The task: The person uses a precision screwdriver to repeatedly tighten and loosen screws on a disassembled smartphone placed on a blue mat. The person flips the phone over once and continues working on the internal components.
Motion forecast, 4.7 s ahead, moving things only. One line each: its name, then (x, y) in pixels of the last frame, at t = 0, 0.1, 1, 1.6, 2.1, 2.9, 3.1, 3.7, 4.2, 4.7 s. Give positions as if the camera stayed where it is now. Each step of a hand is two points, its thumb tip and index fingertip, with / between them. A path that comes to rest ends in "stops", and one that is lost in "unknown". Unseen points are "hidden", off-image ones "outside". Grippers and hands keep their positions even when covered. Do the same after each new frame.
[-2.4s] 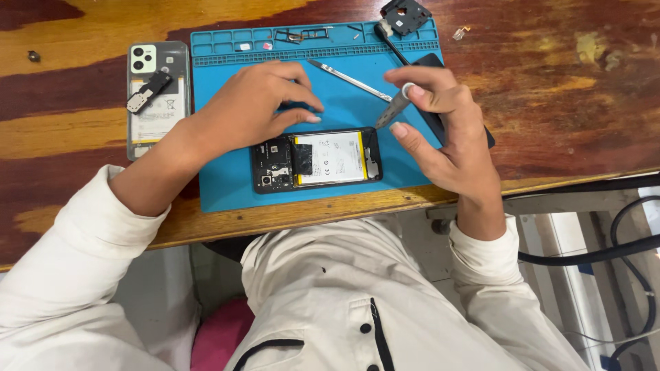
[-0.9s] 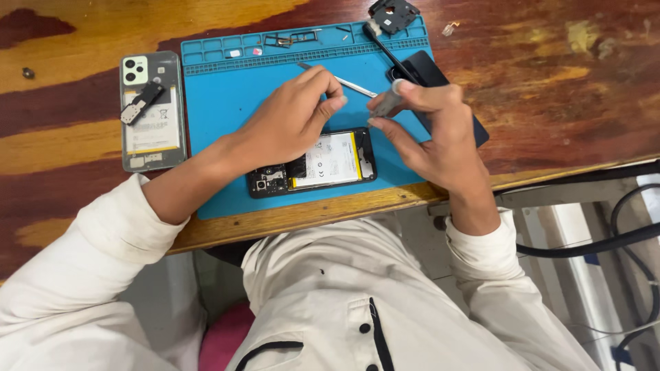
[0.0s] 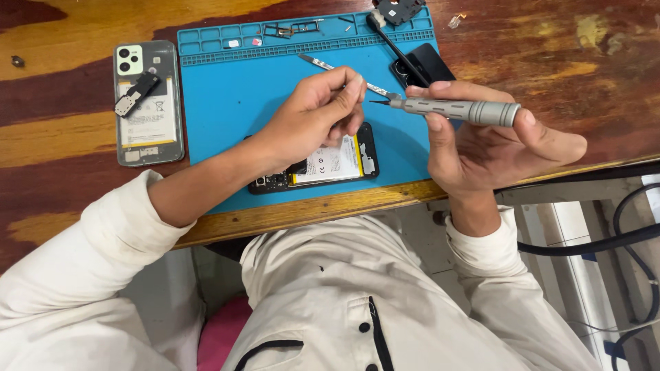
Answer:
gray precision screwdriver: (454, 109) (450, 110) (446, 108) (371, 71) (290, 83) (302, 96) (309, 100) (303, 113) (302, 132) (293, 122)
left hand: (358, 84)/(359, 108) (359, 87)/(361, 111) (366, 91)/(368, 114) (311, 98)/(312, 109) (267, 144)/(270, 135) (270, 158)/(292, 148) (281, 164)/(303, 154) (281, 163)/(303, 150) (274, 171)/(294, 127) (268, 204)/(281, 127)
right hand: (433, 106)/(514, 114) (431, 108)/(508, 115) (427, 106)/(502, 111) (364, 86)/(424, 37) (287, 106)/(303, 63) (301, 113)/(313, 72) (309, 122)/(316, 76) (308, 134)/(309, 92) (322, 155)/(316, 121) (293, 132)/(299, 102)

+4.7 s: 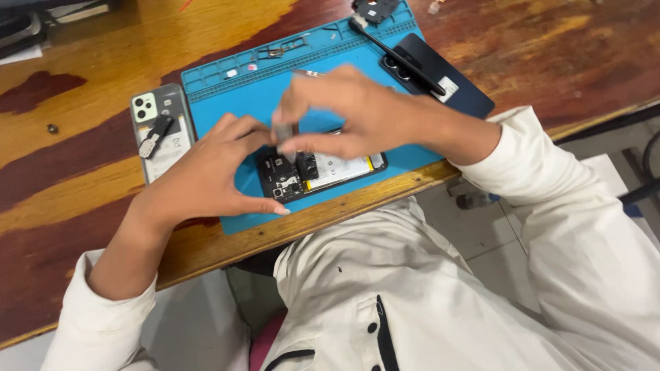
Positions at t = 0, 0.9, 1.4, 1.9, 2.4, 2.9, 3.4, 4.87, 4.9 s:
gray precision screwdriver: (287, 139) (381, 93) (385, 94) (383, 96) (362, 95) (363, 83) (388, 16) (363, 27) (360, 28)
opened black smartphone with exposed battery: (322, 166) (322, 166) (322, 166) (322, 166) (321, 162) (321, 165) (313, 133) (300, 155) (303, 154)
left hand: (281, 220)/(281, 146) (306, 203)/(305, 151) (309, 204)/(305, 152) (308, 207)/(306, 151) (339, 199)/(307, 143) (306, 205)/(300, 161) (303, 154)/(311, 130) (298, 181)/(294, 157) (301, 183)/(296, 157)
right hand: (289, 149)/(288, 120) (378, 96)/(392, 69) (381, 99)/(395, 73) (372, 106)/(389, 81) (352, 109)/(352, 71) (359, 109)/(359, 53) (407, 11)/(418, 16) (338, 37)/(345, 25) (337, 38)/(343, 23)

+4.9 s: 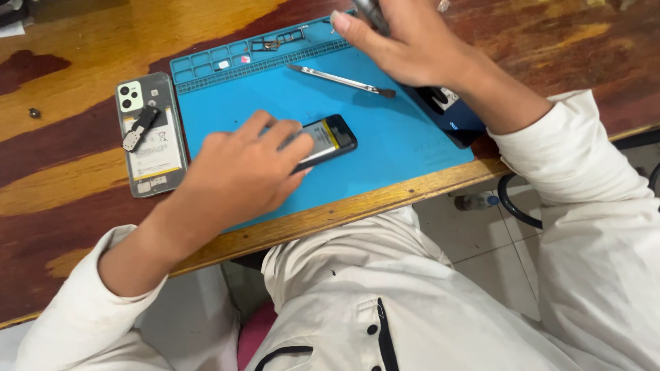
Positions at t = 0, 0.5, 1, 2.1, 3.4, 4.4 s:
gray precision screwdriver: (371, 13) (353, 44) (349, 42) (345, 51) (408, 12) (305, 114)
black cleaning brush: (420, 92) (420, 92) (420, 92) (420, 92) (420, 92) (282, 128)
left hand: (300, 176)/(296, 149) (319, 178)/(303, 148) (292, 114)/(291, 93) (249, 17)/(249, 13) (212, 80)/(207, 76) (225, 105)/(214, 92)
right hand: (346, 23)/(353, 7) (337, 63)/(329, 31) (336, 60)/(321, 36) (331, 67)/(327, 49) (382, 43)/(405, 19) (293, 138)/(306, 130)

